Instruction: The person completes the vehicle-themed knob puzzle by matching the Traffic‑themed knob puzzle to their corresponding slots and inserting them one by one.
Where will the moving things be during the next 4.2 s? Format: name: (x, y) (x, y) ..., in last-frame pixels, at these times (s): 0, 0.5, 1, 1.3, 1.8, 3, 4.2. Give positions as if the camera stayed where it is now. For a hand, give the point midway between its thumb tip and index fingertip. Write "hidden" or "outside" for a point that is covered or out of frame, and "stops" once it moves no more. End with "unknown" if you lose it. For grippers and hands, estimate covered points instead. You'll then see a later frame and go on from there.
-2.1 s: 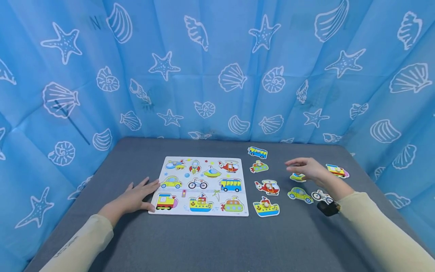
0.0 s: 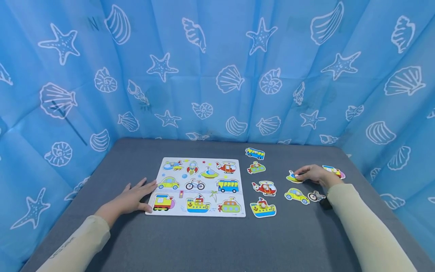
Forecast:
yellow and blue flying saucer puzzle piece: (294, 178) (291, 175) (287, 173) (278, 172) (267, 171) (244, 170) (226, 172)

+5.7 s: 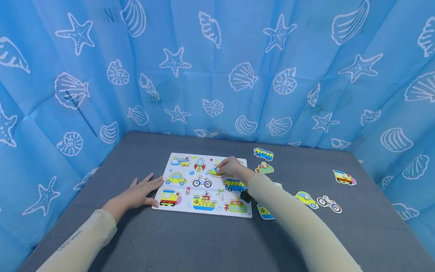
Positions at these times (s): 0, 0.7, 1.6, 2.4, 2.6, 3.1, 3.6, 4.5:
right hand: (220, 171) (220, 170) (250, 164) (267, 173) (270, 174) (277, 182) (278, 188) (277, 191)

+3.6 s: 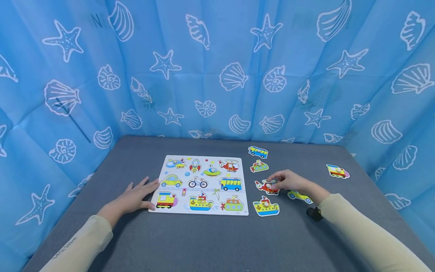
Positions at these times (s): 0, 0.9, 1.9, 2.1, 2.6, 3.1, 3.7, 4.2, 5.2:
red helicopter puzzle piece: (268, 187) (268, 187) (257, 175) (253, 175) (245, 173) (238, 171) (231, 169) (229, 167) (229, 166)
right hand: (273, 185) (272, 188) (260, 174) (256, 174) (248, 172) (242, 170) (236, 167) (234, 166) (236, 161)

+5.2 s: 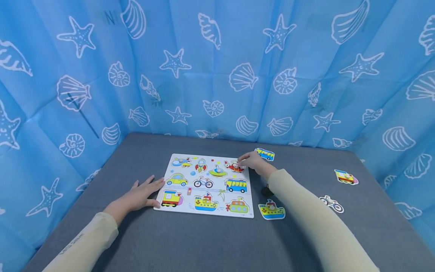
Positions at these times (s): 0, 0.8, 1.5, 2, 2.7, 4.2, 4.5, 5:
yellow car puzzle piece: hidden hidden (306, 200) (306, 200) (307, 200) (305, 197) (299, 192) (292, 188)
right hand: (242, 162) (270, 165) (289, 170) (300, 180) (311, 194) (309, 195) (304, 191) (294, 187)

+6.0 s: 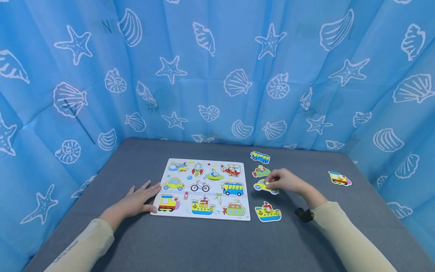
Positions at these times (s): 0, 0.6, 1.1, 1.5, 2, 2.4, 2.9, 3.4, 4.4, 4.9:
yellow car puzzle piece: (266, 187) (254, 184) (241, 183) (234, 184) (223, 185) (210, 186) (197, 184) (185, 183) (173, 184) (173, 184)
right hand: (270, 185) (257, 182) (245, 181) (239, 181) (227, 183) (213, 185) (200, 183) (189, 182) (177, 184) (177, 179)

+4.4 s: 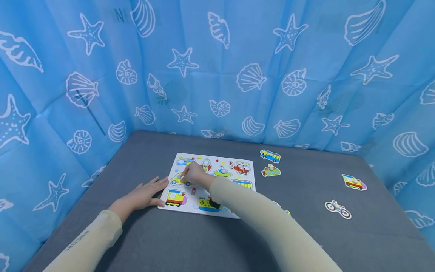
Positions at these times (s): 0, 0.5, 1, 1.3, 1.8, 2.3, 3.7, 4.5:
right hand: (185, 180) (186, 174) (209, 170) (226, 172) (254, 175) (272, 177) (308, 187) (328, 195)

